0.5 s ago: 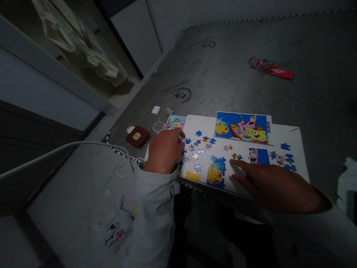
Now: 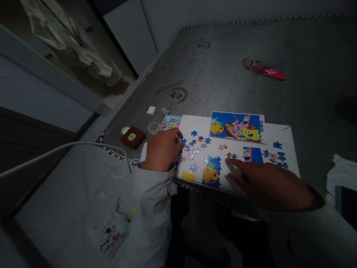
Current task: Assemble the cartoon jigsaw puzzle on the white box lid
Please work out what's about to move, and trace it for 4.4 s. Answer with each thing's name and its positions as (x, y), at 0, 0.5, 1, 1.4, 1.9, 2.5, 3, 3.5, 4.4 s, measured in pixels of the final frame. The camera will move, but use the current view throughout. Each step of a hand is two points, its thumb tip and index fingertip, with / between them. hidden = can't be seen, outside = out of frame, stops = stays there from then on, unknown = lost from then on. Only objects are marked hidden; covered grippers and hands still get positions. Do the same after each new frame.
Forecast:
left hand: (181, 145)/(181, 140) (181, 144)/(181, 140) (176, 150)/(179, 143) (181, 144)/(181, 139) (180, 142)/(181, 138) (182, 142)/(181, 139) (181, 140)/(179, 137) (189, 164)/(193, 160) (192, 167)/(193, 164)
right hand: (232, 174)/(227, 164) (243, 164)/(240, 159) (240, 166)/(235, 160) (239, 167)/(236, 161) (237, 169)/(233, 161) (237, 169)/(233, 162) (238, 168)/(234, 162) (238, 170)/(234, 163) (279, 156)/(278, 154)

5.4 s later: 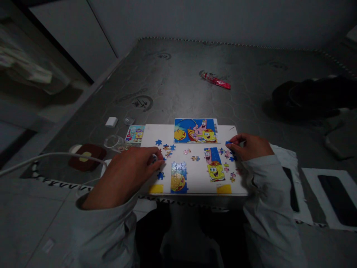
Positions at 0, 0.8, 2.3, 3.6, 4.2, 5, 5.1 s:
left hand: (160, 162)/(159, 162) (160, 157)/(158, 158) (161, 155)/(159, 156) (183, 172)/(186, 166) (187, 171)/(185, 168) (179, 164)/(182, 166) (177, 164)/(182, 166)

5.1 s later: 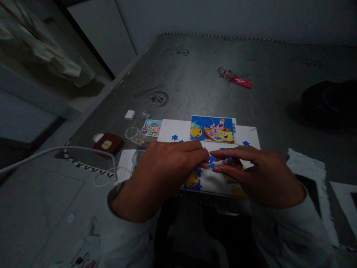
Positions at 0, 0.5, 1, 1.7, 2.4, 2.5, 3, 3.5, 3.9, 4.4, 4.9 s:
blue jigsaw piece: (212, 161) (208, 158) (209, 157) (211, 157) (211, 161) (212, 164) (219, 170) (214, 169) stops
left hand: (197, 160)/(201, 163) (194, 158)/(197, 160) (192, 158)/(199, 159) (191, 159)/(199, 160) (191, 162)/(200, 163) (192, 162)/(200, 163) (189, 159)/(196, 159) (189, 159)/(195, 160) (192, 160)/(190, 160) (196, 160)/(191, 160) (194, 157)/(188, 158)
right hand: (215, 163)/(212, 154) (212, 158)/(209, 151) (208, 164)/(209, 150) (210, 160)/(210, 154) (211, 164)/(212, 157) (212, 167)/(217, 160) (224, 173)/(220, 164) (222, 173)/(212, 164) (256, 164)/(257, 156) (251, 159)/(253, 154) (251, 158)/(254, 162)

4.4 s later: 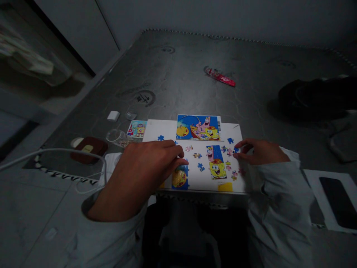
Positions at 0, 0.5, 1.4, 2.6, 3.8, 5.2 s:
blue jigsaw piece: (236, 151) (231, 153) hidden (199, 160) (197, 162) (193, 159)
left hand: (181, 160)/(177, 160) (178, 157)/(174, 158) (184, 162)/(194, 153) (187, 161)/(184, 159) (186, 159)/(194, 153) (180, 158)/(192, 153)
right hand: (236, 154)/(238, 149) (235, 154)/(239, 157) (207, 164)/(204, 169) (202, 161)/(201, 161) (199, 165)/(201, 159) (190, 162)/(200, 162)

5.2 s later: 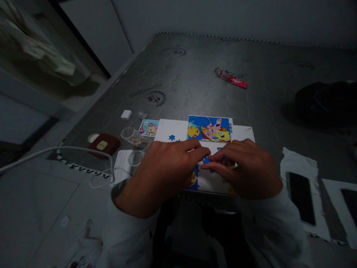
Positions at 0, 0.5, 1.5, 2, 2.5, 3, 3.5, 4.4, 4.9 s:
blue jigsaw piece: (206, 160) (206, 155) (204, 157) (204, 155) (204, 152) (204, 153) (203, 157) (208, 180) (208, 180)
left hand: (193, 158)/(204, 154) (200, 160)/(195, 152) (206, 164)/(193, 156) (204, 165)/(193, 156) (197, 156)/(197, 153) (199, 154)/(199, 151) (197, 156)/(201, 149) (194, 156)/(192, 154) (191, 155)/(188, 156)
right hand: (203, 162)/(212, 163) (211, 155)/(211, 154) (209, 156)/(207, 155) (210, 154)/(207, 151) (210, 152)/(208, 150) (210, 152)/(208, 151) (210, 154)/(209, 154) (227, 158)/(229, 157) (248, 154)/(250, 150)

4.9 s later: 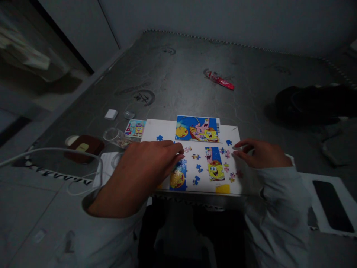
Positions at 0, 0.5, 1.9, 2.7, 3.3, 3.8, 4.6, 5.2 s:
blue jigsaw edge piece: (229, 142) (229, 143) (189, 149) (182, 155) (174, 156) stops
left hand: (179, 155)/(176, 156) (178, 156)/(176, 157) (174, 153)/(176, 149) (178, 155)/(173, 153) (172, 151)/(174, 151) (173, 153)/(174, 153) (161, 149)/(160, 148) (152, 150)/(154, 148)
right hand: (235, 153)/(237, 149) (233, 146)/(231, 139) (192, 151)/(191, 143) (187, 153)/(183, 150) (183, 163)/(181, 162) (177, 170)/(181, 170) (182, 172)/(185, 166) (210, 162)/(210, 158)

